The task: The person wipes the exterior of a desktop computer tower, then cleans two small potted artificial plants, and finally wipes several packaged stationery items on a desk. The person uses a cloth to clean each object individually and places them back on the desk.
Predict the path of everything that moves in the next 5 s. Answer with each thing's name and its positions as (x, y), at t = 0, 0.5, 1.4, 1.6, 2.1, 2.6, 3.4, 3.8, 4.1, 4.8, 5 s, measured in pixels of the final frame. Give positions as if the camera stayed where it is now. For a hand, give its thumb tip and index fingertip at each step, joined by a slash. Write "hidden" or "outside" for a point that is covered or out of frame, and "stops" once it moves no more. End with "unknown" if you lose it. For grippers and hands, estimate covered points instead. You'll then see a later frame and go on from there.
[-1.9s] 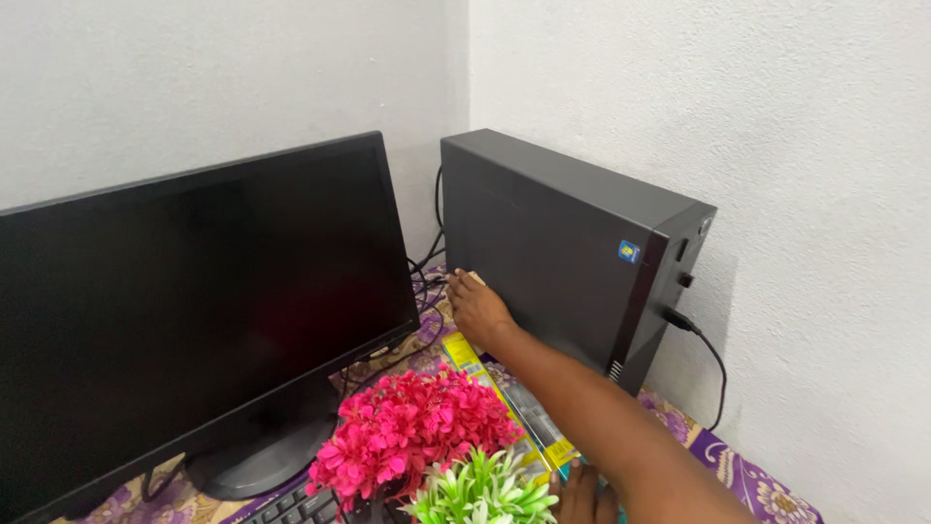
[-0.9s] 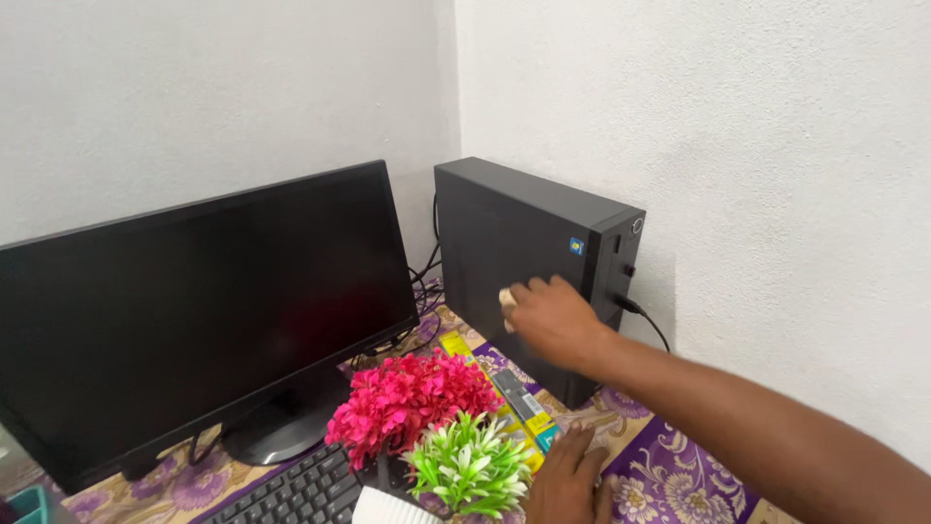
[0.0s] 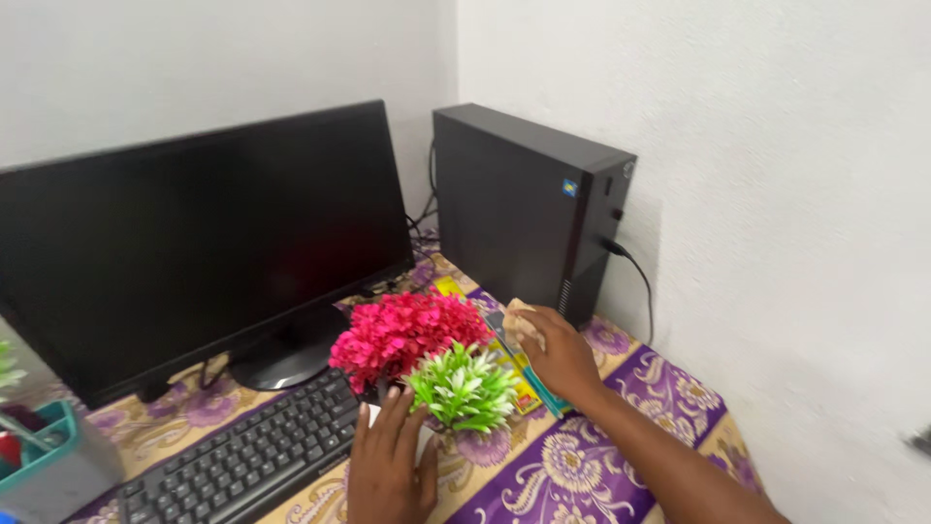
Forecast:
beige cleaning cloth: (519, 323) (534, 361) (515, 355) (412, 410) (384, 390) (365, 400) (385, 402) (391, 428) (375, 435) (345, 415) (350, 408)
pink and green artificial plant in white pot: (415, 371) (425, 374) (403, 337) (355, 328) (308, 338) (294, 337) (318, 327) (350, 320) (330, 335) (297, 330) (297, 334)
left hand: (432, 441)/(421, 407) (426, 440)/(414, 408) (405, 424)/(351, 394) (358, 426)/(349, 400) (286, 433)/(333, 404) (265, 436)/(316, 401) (292, 415)/(326, 396) (301, 409)/(314, 393) (317, 417)/(338, 388) (267, 418)/(309, 399) (296, 408)/(323, 397)
right hand: (524, 338)/(519, 313) (538, 384)/(539, 339) (500, 373)/(523, 326) (403, 441)/(414, 383) (383, 411)/(374, 370) (363, 422)/(358, 375) (393, 412)/(380, 381) (401, 415)/(390, 380) (376, 437)/(377, 388) (348, 432)/(349, 380) (354, 429)/(351, 382)

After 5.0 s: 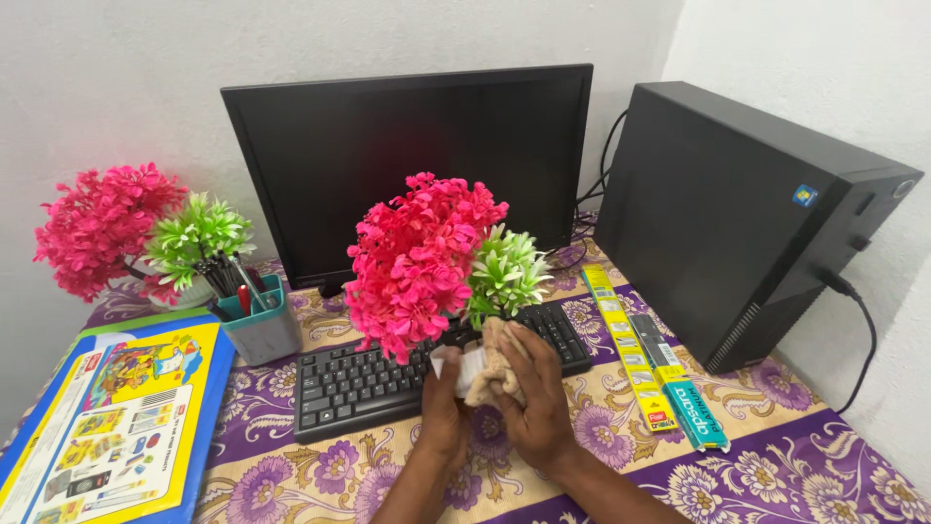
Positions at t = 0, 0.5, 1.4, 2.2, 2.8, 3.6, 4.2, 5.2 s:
beige cleaning cloth: (496, 364) (466, 377) (505, 368) (481, 391) (493, 367) (523, 358) (525, 376) (494, 380)
pink and green artificial plant in white pot: (439, 284) (407, 290) (410, 295) (401, 298) (409, 290) (433, 294) (450, 277) (438, 286)
left hand: (443, 348)/(462, 346) (421, 341)/(468, 342) (423, 345)/(468, 335) (415, 341)/(461, 330) (445, 349)/(470, 343) (460, 363)/(456, 354) (452, 352)/(453, 336) (449, 355)/(453, 338)
right hand: (494, 384)/(503, 339) (484, 411)/(464, 372) (496, 385)/(500, 346) (490, 407)/(477, 384) (510, 393)/(490, 357) (526, 373)/(520, 333) (525, 375)/(521, 330) (511, 399)/(490, 357)

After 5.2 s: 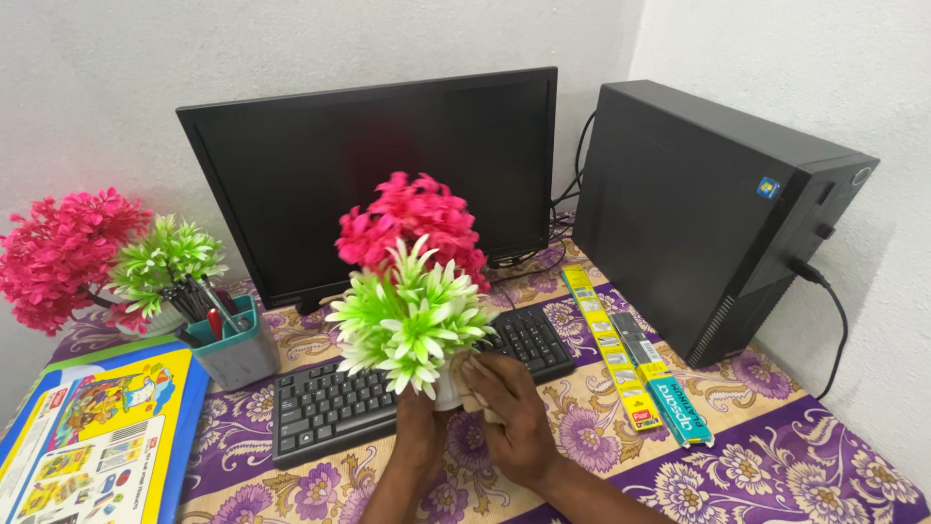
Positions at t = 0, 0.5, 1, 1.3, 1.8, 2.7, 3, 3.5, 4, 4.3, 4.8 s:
beige cleaning cloth: (474, 390) (503, 381) hidden hidden hidden (462, 369) (487, 402) (475, 394) (500, 360) (486, 370) (481, 363)
pink and green artificial plant in white pot: (416, 298) (434, 297) (492, 319) (484, 312) (478, 311) (411, 293) (423, 292) (441, 287) (452, 289) (469, 300) (457, 295)
left hand: (430, 367)/(434, 350) (435, 379)/(434, 353) (449, 382)/(450, 351) (446, 378)/(445, 347) (439, 375)/(450, 354) (398, 360)/(436, 355) (385, 355)/(443, 349) (395, 349)/(438, 352) (408, 356)/(444, 348) (418, 362)/(457, 358) (400, 358)/(450, 355)
right hand: (492, 408)/(468, 368) (507, 385)/(496, 341) (489, 391)/(483, 365) (501, 401)/(478, 377) (496, 386)/(482, 360) (482, 400)/(458, 360) (483, 386)/(482, 341) (479, 406)/(465, 354) (509, 368)/(498, 334) (496, 376)/(472, 355) (506, 377)/(486, 348)

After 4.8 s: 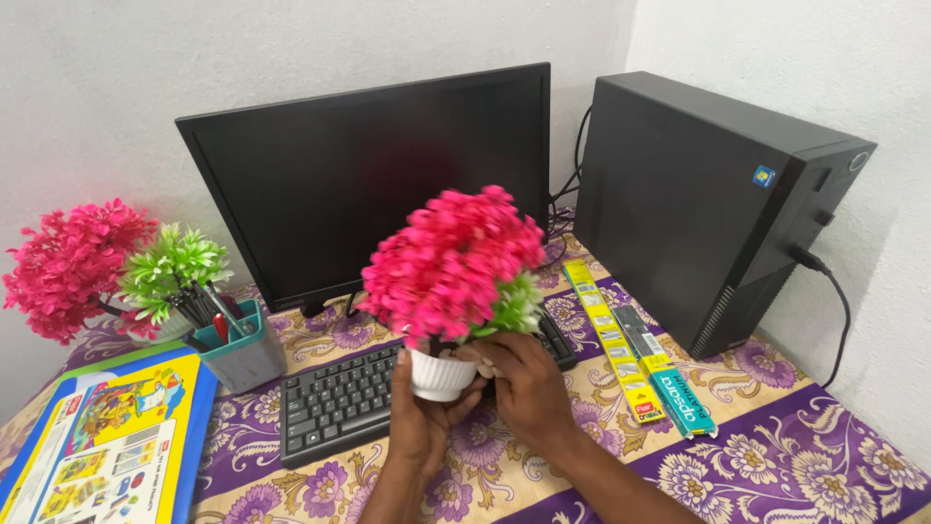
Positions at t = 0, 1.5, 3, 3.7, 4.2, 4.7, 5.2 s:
beige cleaning cloth: (477, 358) (493, 345) (467, 347) (515, 329) (508, 347) (508, 354) (499, 362)
pink and green artificial plant in white pot: (452, 291) (385, 302) (439, 292) (433, 288) (426, 288) (422, 290) (418, 293)
left hand: (397, 356)/(448, 351) (397, 345)/(440, 329) (457, 363)/(462, 351) (438, 359)/(445, 345) (407, 362)/(441, 351) (396, 361)/(444, 349) (383, 365)/(437, 348)
right hand: (503, 371)/(482, 343) (498, 368)/(483, 352) (498, 356)/(468, 336) (536, 337)/(506, 313) (526, 347)/(501, 323) (527, 349)/(506, 326) (519, 356)/(502, 332)

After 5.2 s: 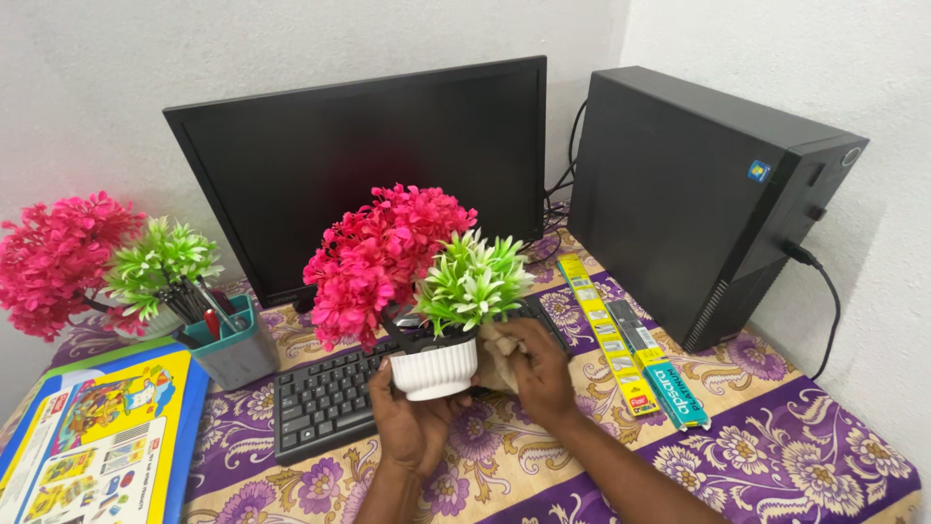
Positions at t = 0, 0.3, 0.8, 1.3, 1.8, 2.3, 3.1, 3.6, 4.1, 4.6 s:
beige cleaning cloth: (496, 358) (494, 378) (501, 385) (509, 364) (481, 383) (489, 357) (529, 381) (555, 397) stops
pink and green artificial plant in white pot: (416, 288) (431, 290) (444, 299) (416, 289) (466, 290) (427, 289) (532, 292) (817, 336) (901, 384) (861, 390)
left hand: (380, 360)/(435, 343) (385, 361)/(427, 352) (386, 360)/(426, 358) (405, 351)/(423, 345) (425, 357)/(440, 352) (373, 361)/(424, 347) (478, 342)/(533, 350) (724, 409)/(720, 372) (793, 430)/(787, 405) (777, 435)/(769, 413)
right hand: (516, 352)/(500, 328) (501, 361)/(489, 349) (515, 362)/(498, 354) (532, 345)/(524, 328) (478, 378)/(473, 349) (509, 363)/(491, 338) (539, 400)/(543, 337) (812, 419)/(824, 361) (829, 448)/(858, 439) (783, 468)/(796, 444)

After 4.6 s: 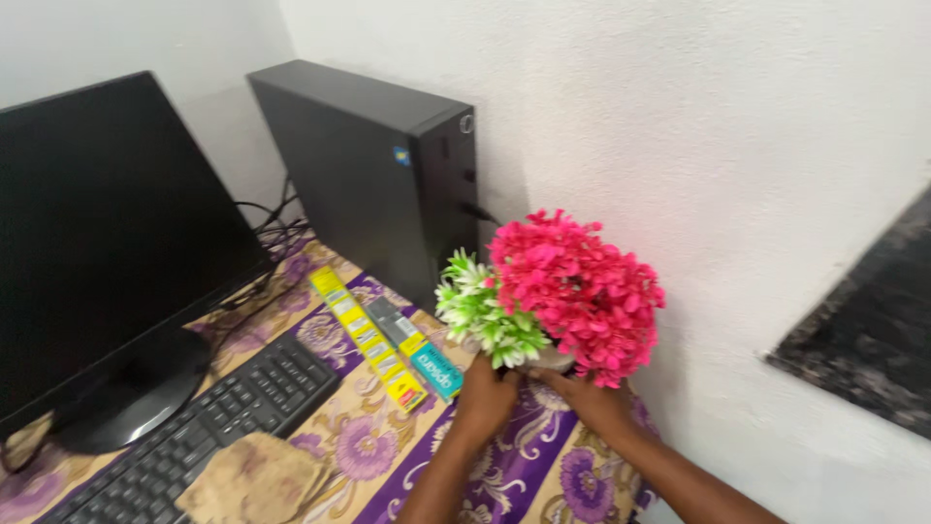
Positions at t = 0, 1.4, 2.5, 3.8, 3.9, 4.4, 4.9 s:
beige cleaning cloth: (255, 482) (203, 506) (215, 500) (212, 520) stops
pink and green artificial plant in white pot: (553, 306) (367, 402) stops
teal Apsara pencil box: (416, 349) (360, 310) (329, 326) (124, 478) (128, 478) (148, 477) (82, 520)
long yellow stationery pack: (367, 338) (298, 321) (265, 373) stops
left hand: (516, 369)/(509, 351) (237, 497)/(245, 459) (248, 499)/(252, 465) outside outside outside outside
right hand: (538, 388)/(542, 362) (352, 360)/(356, 320) (318, 329)/(312, 290) (204, 427)/(216, 379) (208, 425)/(219, 380) (225, 416)/(230, 381) (187, 469)/(213, 389)

